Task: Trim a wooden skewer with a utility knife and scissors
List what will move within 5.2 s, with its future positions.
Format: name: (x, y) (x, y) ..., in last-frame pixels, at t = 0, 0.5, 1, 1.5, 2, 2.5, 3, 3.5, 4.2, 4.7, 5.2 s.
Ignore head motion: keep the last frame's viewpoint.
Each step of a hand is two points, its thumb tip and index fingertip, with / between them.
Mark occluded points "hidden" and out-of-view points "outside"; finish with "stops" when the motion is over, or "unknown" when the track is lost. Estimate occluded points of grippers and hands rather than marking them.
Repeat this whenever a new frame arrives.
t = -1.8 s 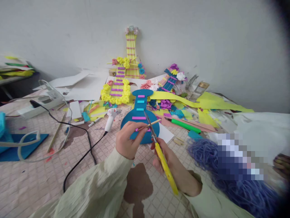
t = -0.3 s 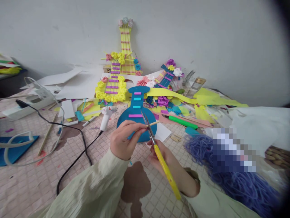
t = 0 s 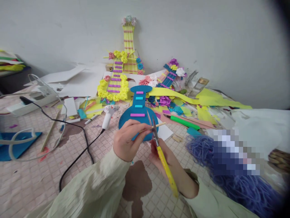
yellow and red scissors: (159, 148) (160, 149) (160, 149) (159, 150) (161, 153) (160, 154) (160, 155) (161, 151) (162, 151) (163, 153) (161, 149)
short wooden skewer: (155, 127) (153, 127) (151, 127) (155, 127) (157, 133) (158, 134) (159, 136) (156, 130) (160, 132) (160, 132) (156, 130)
left hand: (148, 131)/(152, 129) (149, 131)/(152, 131) (149, 131)/(150, 128) (148, 133)/(151, 133) (150, 137)/(148, 141) (151, 140)/(148, 142) (151, 142)/(148, 142) (149, 135)/(149, 133) (150, 136)/(149, 139) (150, 136)/(148, 138) (146, 135)/(153, 134)

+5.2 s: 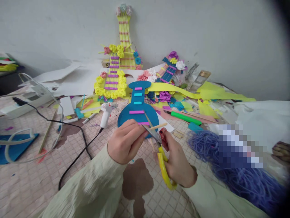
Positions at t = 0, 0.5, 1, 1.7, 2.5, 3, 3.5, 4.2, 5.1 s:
left hand: (145, 134)/(152, 132) (148, 134)/(152, 135) (148, 132)/(150, 133) (147, 131)/(148, 133) (143, 134)/(142, 143) (143, 134)/(144, 143) (146, 132)/(147, 135) (146, 130)/(149, 132) (148, 133)/(150, 134)
right hand: (154, 154)/(157, 140) (156, 156)/(157, 145) (153, 152)/(157, 140) (154, 154)/(156, 141) (154, 155)/(156, 141) (155, 158)/(158, 146) (155, 150)/(158, 140) (151, 153)/(157, 133) (155, 156)/(155, 145)

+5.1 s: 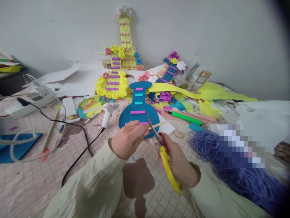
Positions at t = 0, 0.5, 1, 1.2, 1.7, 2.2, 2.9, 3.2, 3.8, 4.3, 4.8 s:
yellow and red scissors: (162, 147) (163, 142) (159, 136) (152, 129) (154, 129) (152, 130) (156, 135) stops
short wooden skewer: (156, 126) (155, 119) (155, 113) (144, 106) (149, 108) (147, 109) (148, 119) (148, 120) (143, 117) (147, 119) (147, 119)
left hand: (149, 133)/(151, 133) (164, 146)/(158, 126) (172, 185)/(157, 123) (165, 169)/(155, 120) (164, 170)/(153, 118) (157, 161)/(154, 119) (140, 126)/(143, 125) (139, 126)/(143, 123) (136, 125)/(142, 122) (139, 125)/(144, 121) (140, 126)/(144, 122)
right hand: (156, 155)/(156, 145) (152, 152)/(151, 142) (147, 143)/(149, 134) (142, 140)/(144, 126) (144, 137)/(144, 124) (148, 139)/(147, 127) (148, 143)/(151, 131) (148, 145)/(152, 124) (148, 147)/(153, 122) stops

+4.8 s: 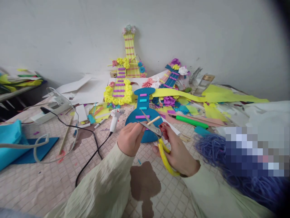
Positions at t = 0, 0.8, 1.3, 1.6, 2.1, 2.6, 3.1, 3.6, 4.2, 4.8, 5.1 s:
yellow and red scissors: (162, 138) (162, 139) (162, 139) (162, 139) (164, 140) (163, 140) (164, 140) (164, 143) (164, 141) (164, 142) (165, 144)
short wooden skewer: (151, 122) (152, 123) (152, 124) (153, 125) (154, 125) (153, 123) (154, 125) (153, 125) (154, 126) stops
left hand: (145, 129)/(149, 125) (144, 128)/(150, 125) (146, 129)/(150, 126) (145, 130)/(149, 128) (148, 130)/(150, 132) (146, 130)/(149, 130) (148, 131)/(151, 132) (147, 131)/(149, 135) (148, 132)/(152, 131) stops
right hand: (154, 148)/(158, 126) (155, 149)/(157, 128) (155, 149)/(159, 126) (155, 148)/(160, 127) (159, 147)/(160, 134) (158, 147)/(159, 133) (157, 148)/(160, 131) (159, 150)/(161, 138) (157, 151)/(160, 135) (157, 150)/(159, 136) (159, 152)/(159, 137)

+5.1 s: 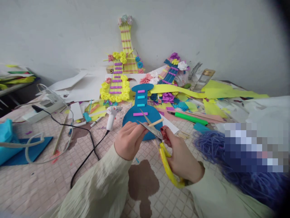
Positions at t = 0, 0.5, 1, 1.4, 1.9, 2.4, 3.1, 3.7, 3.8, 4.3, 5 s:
left hand: (147, 130)/(148, 129) (146, 130)/(148, 130) (145, 131)/(142, 143) (145, 130)/(143, 136) (145, 131)/(146, 133) (144, 129)/(146, 135) (146, 132)/(148, 133) (146, 132)/(147, 133) (146, 132)/(147, 133) (145, 131)/(147, 134) (147, 130)/(147, 131)
right hand: (157, 151)/(157, 135) (155, 149)/(157, 131) (157, 147)/(159, 134) (156, 150)/(158, 137) (156, 147)/(158, 132) (157, 148)/(157, 134) (157, 150)/(156, 134) (155, 148)/(157, 132) (154, 148)/(157, 131) (153, 150)/(157, 129) (157, 154)/(157, 142)

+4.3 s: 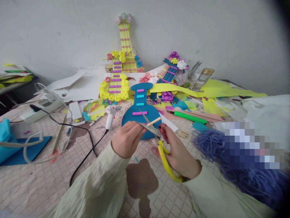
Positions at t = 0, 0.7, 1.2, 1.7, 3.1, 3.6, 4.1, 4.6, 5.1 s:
right hand: (153, 148)/(156, 128) (157, 153)/(156, 141) (152, 151)/(154, 134) (152, 149)/(155, 136) (155, 148)/(156, 132) (152, 148)/(156, 136) (155, 148)/(156, 134) (153, 148)/(156, 134) (153, 147)/(157, 134)

